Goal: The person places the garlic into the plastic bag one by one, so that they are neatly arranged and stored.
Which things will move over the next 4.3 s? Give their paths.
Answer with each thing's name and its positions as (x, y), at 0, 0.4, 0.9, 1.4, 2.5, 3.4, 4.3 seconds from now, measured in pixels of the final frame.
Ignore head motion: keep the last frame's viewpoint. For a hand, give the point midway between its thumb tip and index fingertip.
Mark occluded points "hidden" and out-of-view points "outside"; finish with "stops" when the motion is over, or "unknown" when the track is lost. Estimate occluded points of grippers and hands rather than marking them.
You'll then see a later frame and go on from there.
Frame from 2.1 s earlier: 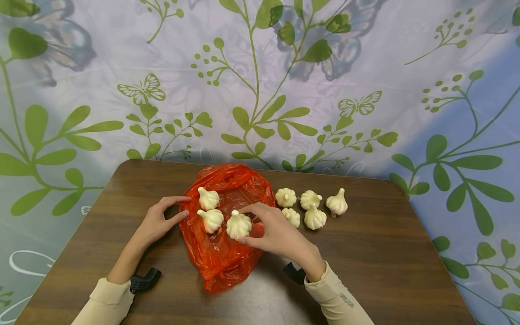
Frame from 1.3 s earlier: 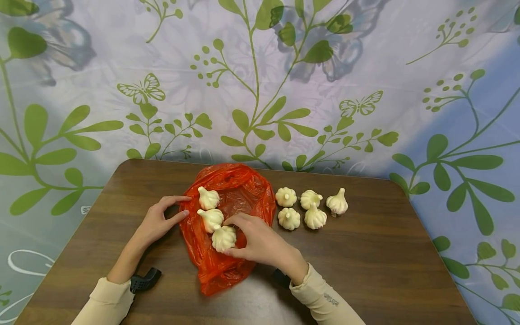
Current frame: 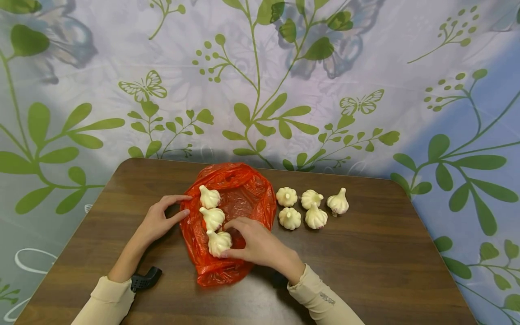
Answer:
right hand: (225, 243) (228, 237) (248, 225) (267, 215) (315, 209) (319, 216) (321, 216)

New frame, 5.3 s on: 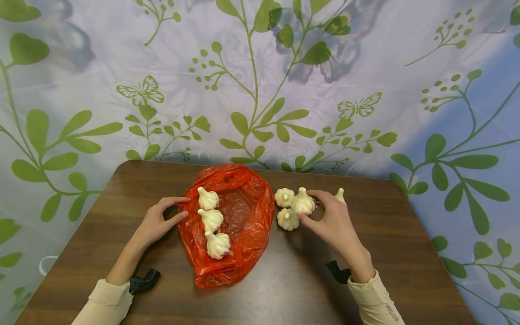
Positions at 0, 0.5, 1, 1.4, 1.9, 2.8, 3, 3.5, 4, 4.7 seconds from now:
white garlic bulb: (303, 203) (281, 196) (264, 193) (253, 191) (249, 189) (230, 182) (230, 184) (229, 195) stops
right hand: (306, 205) (283, 198) (266, 195) (255, 193) (250, 190) (233, 181) (232, 184) (231, 194) (231, 194) (234, 191)

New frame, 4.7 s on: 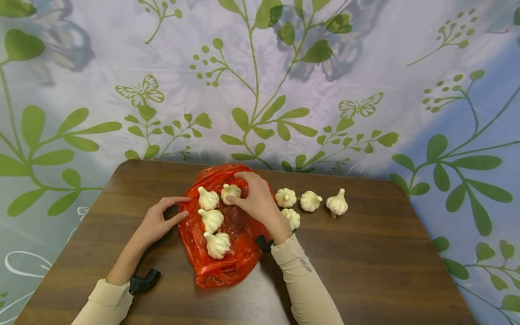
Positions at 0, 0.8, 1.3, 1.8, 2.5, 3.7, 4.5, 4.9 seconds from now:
white garlic bulb: (336, 204) (336, 204) (336, 204) (336, 204) (336, 204) (338, 202) (341, 188) (332, 183)
right hand: (234, 187) (259, 182) (284, 181) (298, 181) (342, 180) (341, 206) (344, 189) (334, 184)

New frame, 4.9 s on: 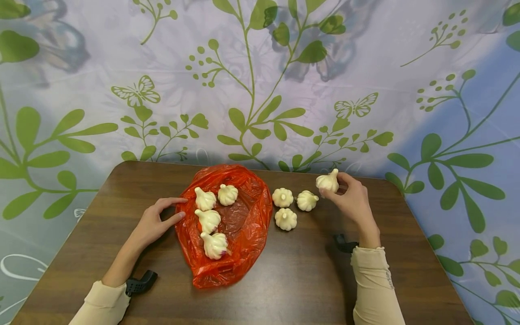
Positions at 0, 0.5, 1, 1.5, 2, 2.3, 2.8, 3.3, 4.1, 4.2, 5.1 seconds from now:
white garlic bulb: (327, 182) (314, 182) (297, 182) (267, 192) (239, 203) (235, 207) (233, 212) (231, 214) (230, 207) stops
right hand: (330, 183) (317, 182) (299, 183) (269, 193) (240, 203) (235, 208) (233, 214) (232, 214) (234, 201) (236, 200) (272, 192)

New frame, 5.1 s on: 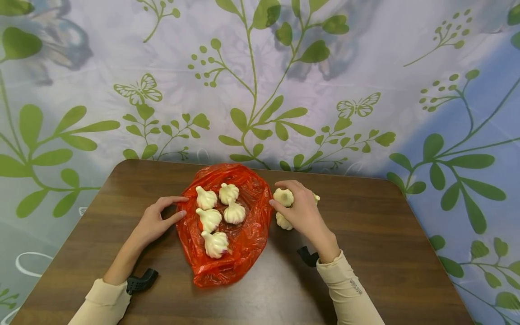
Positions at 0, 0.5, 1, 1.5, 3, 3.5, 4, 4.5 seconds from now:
white garlic bulb: (315, 199) (315, 199) (315, 199) (307, 201) (309, 193) (305, 193) (289, 196) (278, 203)
right hand: (276, 194) (311, 188) (323, 191) (314, 198) (314, 195) (309, 194) (294, 198) (282, 204)

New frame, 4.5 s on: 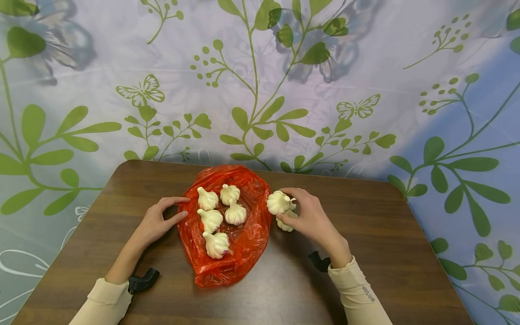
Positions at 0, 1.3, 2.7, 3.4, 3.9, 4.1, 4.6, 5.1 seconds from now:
white garlic bulb: (279, 203) (255, 222) (242, 230) stops
right hand: (282, 204) (259, 224) (245, 232) stops

